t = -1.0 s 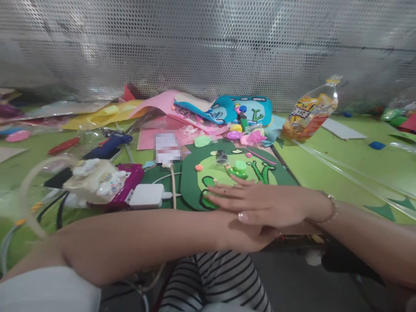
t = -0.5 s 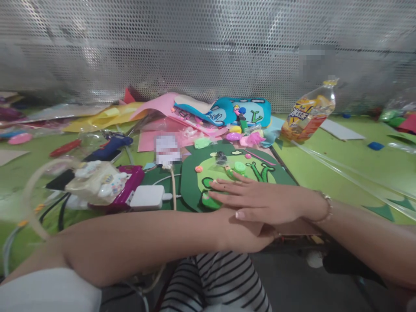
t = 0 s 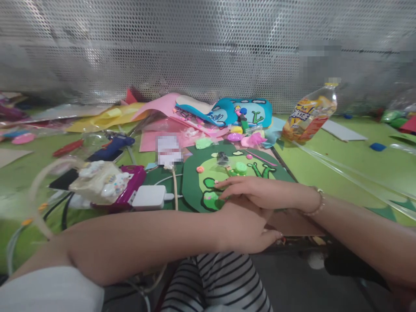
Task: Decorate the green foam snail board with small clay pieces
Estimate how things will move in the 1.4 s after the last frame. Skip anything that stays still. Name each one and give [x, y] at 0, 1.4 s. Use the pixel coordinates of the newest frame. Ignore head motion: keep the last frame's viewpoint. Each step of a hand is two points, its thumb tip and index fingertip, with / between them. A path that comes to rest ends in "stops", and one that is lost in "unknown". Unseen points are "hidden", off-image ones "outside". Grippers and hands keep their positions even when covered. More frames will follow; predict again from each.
right hand: [249, 194]/[219, 203] [237, 189]/[223, 161]

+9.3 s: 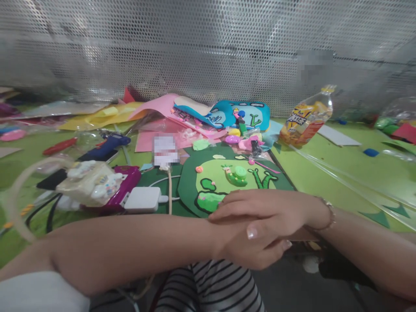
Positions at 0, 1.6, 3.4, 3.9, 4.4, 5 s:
right hand: [248, 242]/[211, 223] [242, 243]/[214, 221] [245, 244]/[213, 222] [245, 242]/[214, 221] [248, 245]/[215, 222] [257, 226]/[214, 215]

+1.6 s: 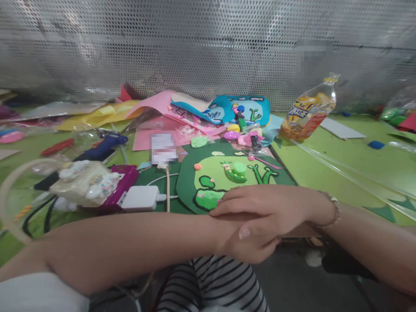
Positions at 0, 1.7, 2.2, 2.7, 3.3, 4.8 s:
right hand: [241, 242]/[212, 219] [244, 242]/[212, 220] [243, 241]/[213, 219] [247, 244]/[213, 220] [255, 225]/[212, 214] [249, 219]/[211, 214]

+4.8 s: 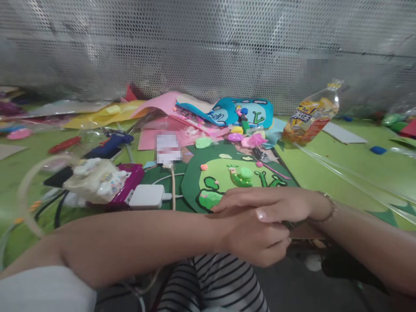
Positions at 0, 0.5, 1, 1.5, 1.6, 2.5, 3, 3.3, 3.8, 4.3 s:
left hand: [289, 246]/[275, 246] [283, 244]/[269, 241] [286, 246]/[274, 243] [294, 244]/[272, 246] [296, 248]/[272, 250] [278, 226]/[276, 226] [285, 229]/[271, 236] [290, 237]/[266, 245] [293, 249]/[265, 252] [293, 243]/[266, 249]
right hand: [256, 218]/[217, 212] [262, 227]/[216, 217] [259, 224]/[216, 217] [256, 213]/[218, 209] [255, 210]/[219, 208] [273, 222]/[221, 214] [268, 202]/[219, 200] [263, 199]/[216, 202] [267, 208]/[218, 209] [259, 204]/[216, 205]

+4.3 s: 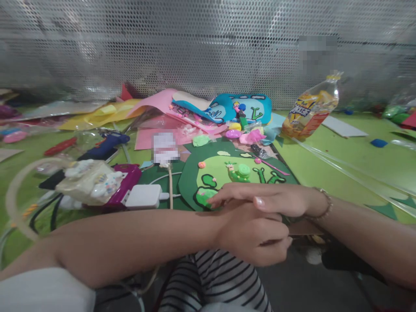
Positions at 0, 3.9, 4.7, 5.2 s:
left hand: [290, 240]/[264, 246] [282, 241]/[274, 238] [285, 238]/[269, 242] [287, 239]/[270, 242]
right hand: [255, 202]/[213, 204] [251, 237]/[212, 222] [254, 209]/[214, 206] [256, 208]/[214, 208]

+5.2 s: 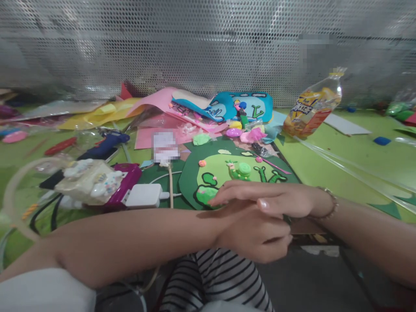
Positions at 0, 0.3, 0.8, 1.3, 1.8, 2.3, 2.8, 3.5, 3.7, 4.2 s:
left hand: [289, 239]/[271, 241] [288, 234]/[273, 240] [278, 226]/[273, 227] [275, 230]/[267, 233] [276, 226]/[266, 231] [278, 225]/[268, 228] [284, 229]/[266, 238] [278, 221]/[269, 229] [281, 226]/[266, 236] [279, 217]/[262, 228]
right hand: [258, 207]/[215, 207] [256, 204]/[213, 206] [267, 201]/[218, 204] [261, 210]/[217, 210] [262, 209]/[217, 210] [266, 200]/[220, 204] [258, 198]/[214, 203] [268, 190]/[218, 198] [259, 193]/[215, 201] [260, 182]/[215, 193]

